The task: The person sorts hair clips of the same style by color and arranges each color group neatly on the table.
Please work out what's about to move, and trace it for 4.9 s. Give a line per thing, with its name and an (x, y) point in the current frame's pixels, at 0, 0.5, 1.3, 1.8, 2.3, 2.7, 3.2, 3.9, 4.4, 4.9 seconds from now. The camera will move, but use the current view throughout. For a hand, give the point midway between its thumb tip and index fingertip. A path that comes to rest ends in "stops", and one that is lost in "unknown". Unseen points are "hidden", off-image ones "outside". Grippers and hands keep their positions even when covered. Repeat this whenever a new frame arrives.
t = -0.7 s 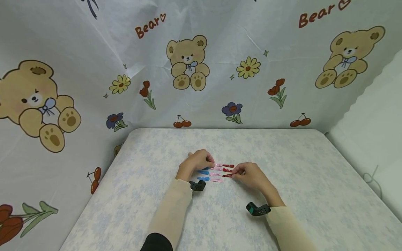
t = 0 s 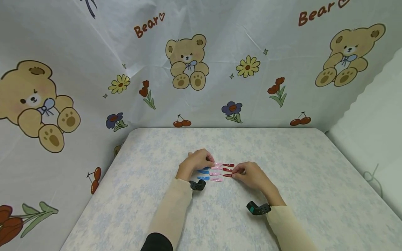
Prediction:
red hair clip: hidden hidden (251, 177) (251, 177) (251, 177) (250, 176) (250, 176) (251, 176) (249, 173) (247, 168)
right hand: (236, 176) (237, 175) (250, 165) (253, 171) (253, 175) (252, 175) (253, 176) (253, 175) (252, 174) (249, 169)

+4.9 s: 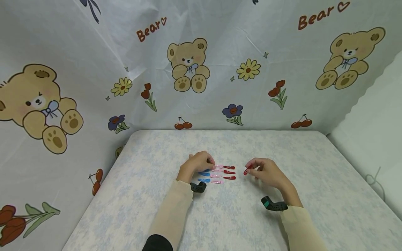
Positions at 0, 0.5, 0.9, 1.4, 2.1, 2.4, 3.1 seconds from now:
red hair clip: (247, 170) (242, 171) (236, 170) (232, 177) (231, 181) stops
right hand: (250, 171) (245, 173) (239, 173) (236, 180) (235, 183) stops

